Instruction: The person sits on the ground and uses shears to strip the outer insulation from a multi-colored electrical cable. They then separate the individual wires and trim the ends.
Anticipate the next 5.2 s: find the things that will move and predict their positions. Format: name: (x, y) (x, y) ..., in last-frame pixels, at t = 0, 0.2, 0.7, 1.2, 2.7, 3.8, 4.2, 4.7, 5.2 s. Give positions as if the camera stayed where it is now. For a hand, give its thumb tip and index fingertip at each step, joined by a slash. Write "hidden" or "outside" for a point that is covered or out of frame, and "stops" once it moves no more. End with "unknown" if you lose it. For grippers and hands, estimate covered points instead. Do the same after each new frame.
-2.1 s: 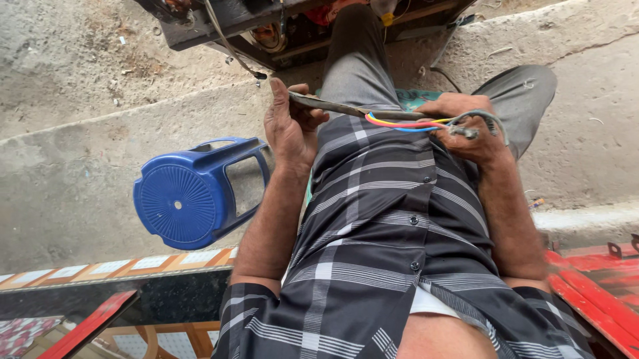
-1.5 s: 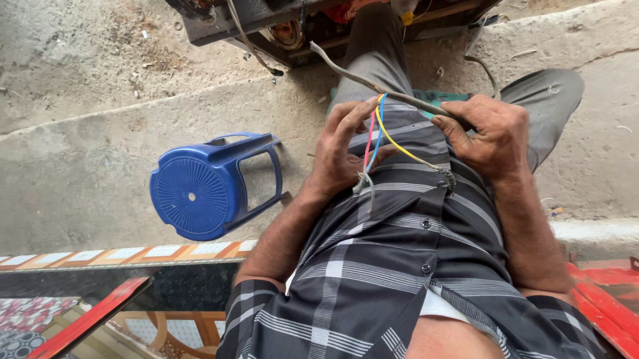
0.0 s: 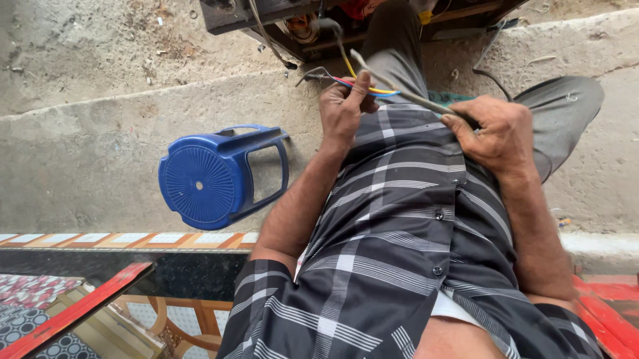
grey cable with red, yellow and blue wires: (404, 95) (397, 99) (397, 102) (392, 99) outside outside outside outside outside
large metal shears with brass handles: hidden hidden hidden hidden (492, 19) outside outside outside outside
left hand: (364, 77)/(372, 89) (354, 81)/(367, 94) (358, 83)/(371, 93) (367, 93)/(368, 72) outside outside outside outside outside
right hand: (443, 118)/(453, 110) (443, 118)/(451, 110) (444, 117)/(448, 106) (442, 114)/(440, 110) (479, 47)/(470, 57) (458, 18)/(449, 46) (452, 19)/(447, 40) (447, 42)/(442, 47) (452, 46)/(467, 49)

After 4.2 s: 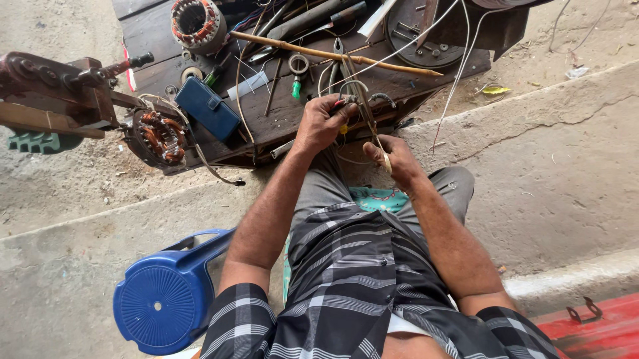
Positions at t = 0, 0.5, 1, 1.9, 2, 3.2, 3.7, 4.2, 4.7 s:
large metal shears with brass handles: (369, 120) (368, 122) (378, 124) (371, 121) (368, 121) (371, 122) (386, 118) (376, 122) (377, 125)
left hand: (355, 107)/(357, 106) (353, 104)/(350, 106) (331, 94)/(349, 98) (354, 108)/(348, 96) (355, 108)/(353, 102) (347, 109)/(356, 103) (359, 110)/(364, 102) (361, 114)/(362, 110) (358, 112)/(353, 109)
right hand: (365, 146)/(367, 153) (368, 154)/(367, 155) (370, 160)/(383, 155) (365, 152)/(368, 158) (364, 152)/(368, 163) (362, 160)/(390, 152) (386, 148)/(384, 157) (370, 157)/(373, 153) (373, 158)/(374, 162)

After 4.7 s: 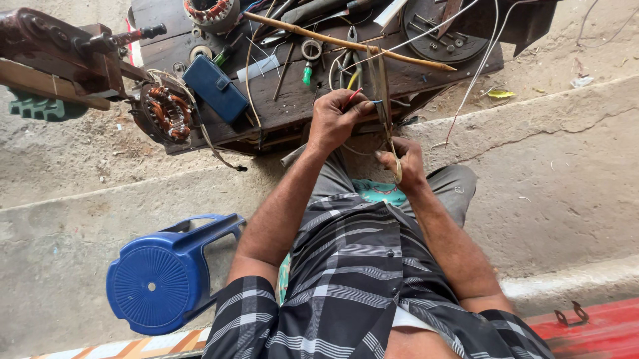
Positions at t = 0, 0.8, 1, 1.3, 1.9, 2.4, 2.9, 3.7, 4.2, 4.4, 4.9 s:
grey cable with red, yellow and blue wires: (352, 98) (353, 102) (351, 102) (347, 102) (343, 108) (350, 117) (347, 116) (352, 126) (356, 130) (352, 133) (348, 123)
large metal shears with brass handles: (386, 120) (386, 125) (390, 122) (394, 122) (380, 135) (383, 134) (381, 134) (381, 142) (377, 137) (373, 137) (381, 130)
left hand: (369, 105)/(365, 101) (365, 113)/(366, 105) (364, 110)/(365, 107) (357, 107)/(363, 111) (359, 116)/(357, 108) (363, 127)/(363, 115) (359, 134)/(364, 113) (364, 138)/(365, 125) (378, 146)/(364, 134) (372, 140)/(359, 135) (374, 135)/(354, 130)
right hand: (379, 153)/(380, 157) (378, 166)/(393, 162) (382, 165)/(394, 167) (386, 167)/(396, 168) (371, 176)/(396, 169) (371, 172)/(394, 167) (369, 175)/(390, 163) (367, 172)/(387, 150) (367, 172)/(388, 167) (367, 171)/(385, 168) (368, 167)/(392, 168)

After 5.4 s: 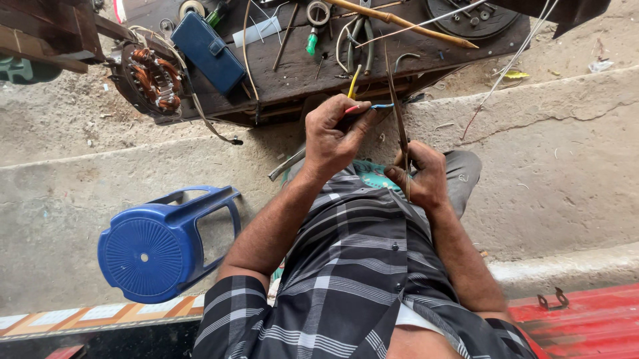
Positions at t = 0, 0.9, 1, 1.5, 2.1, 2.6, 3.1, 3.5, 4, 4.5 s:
grey cable with red, yellow and blue wires: (352, 109) (361, 126) (361, 132) (362, 133) (359, 124) (340, 121) (348, 106) (364, 102) (357, 99) (353, 106)
large metal shears with brass handles: (399, 125) (394, 127) (415, 122) (428, 118) (408, 124) (405, 123) (391, 132) stops
left hand: (373, 113)/(366, 110) (389, 130)/(365, 130) (388, 131)/(368, 134) (381, 135)/(373, 127) (370, 130)/(378, 119) (352, 115)/(365, 117) (346, 110)/(365, 114) (378, 122)/(380, 121) (376, 121)/(376, 114) (376, 118)/(372, 111)
right hand: (382, 169)/(400, 164) (376, 165)/(406, 166) (391, 151)/(417, 159) (406, 159)/(413, 152) (391, 170)/(399, 159) (389, 173)/(397, 160) (377, 176)/(407, 157) (374, 175)/(406, 161) (380, 174)/(405, 164) (377, 171)/(402, 169)

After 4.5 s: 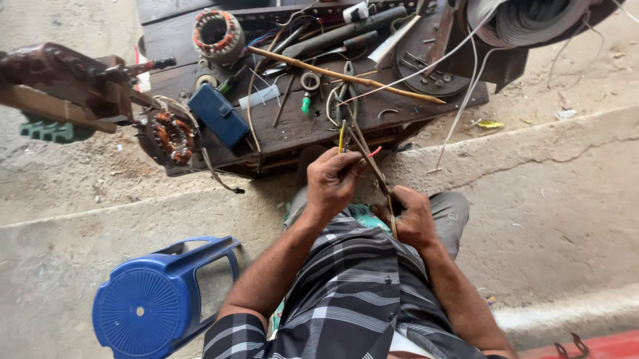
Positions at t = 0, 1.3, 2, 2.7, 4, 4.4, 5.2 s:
grey cable with red, yellow and blue wires: (344, 152) (359, 153) (346, 158) (346, 157) (338, 162) (338, 164) (346, 166)
large metal shears with brass handles: (377, 172) (381, 173) (400, 171) (378, 172) (371, 170) (372, 171) (389, 165)
left hand: (364, 161)/(361, 155) (374, 171)/(367, 165) (373, 168)/(343, 172) (362, 158)/(362, 151) (353, 164)/(357, 160) (359, 175)/(358, 166) (365, 165)/(351, 171)
right hand: (370, 209)/(393, 207) (372, 200)/(393, 205) (393, 195)/(389, 195) (370, 206)/(377, 206) (361, 205)/(384, 192) (362, 205)/(386, 200) (374, 186)/(398, 192)

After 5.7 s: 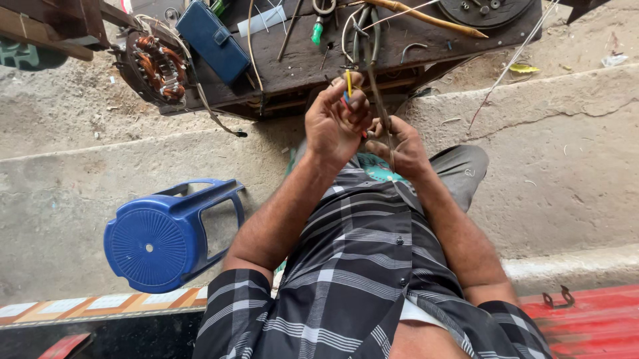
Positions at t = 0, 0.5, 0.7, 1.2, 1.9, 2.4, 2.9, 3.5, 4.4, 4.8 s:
grey cable with red, yellow and blue wires: (349, 103) (376, 104) (369, 121) (373, 103) (397, 103) (405, 117) (403, 128) (404, 128) (410, 109) (379, 116)
large metal shears with brass handles: (382, 115) (394, 94) (378, 102) (423, 97) (413, 165) (409, 144) (404, 153) (407, 157) (398, 150) (436, 149)
left hand: (339, 81)/(357, 78) (339, 103)/(364, 142) (361, 116)/(376, 131) (362, 123)/(373, 118) (386, 126)/(387, 126) (394, 130)/(389, 141) (395, 142)/(396, 140) (399, 141)/(386, 149) (387, 134)/(385, 127) (371, 125)/(380, 139)
right hand: (368, 145)/(375, 132) (382, 121)/(394, 116) (378, 124)/(391, 118) (400, 137)/(403, 128) (423, 210)/(404, 201) (431, 187)/(396, 186) (416, 190)/(393, 187) (401, 195)/(403, 200) (395, 194)/(397, 203) (404, 177)/(424, 152)

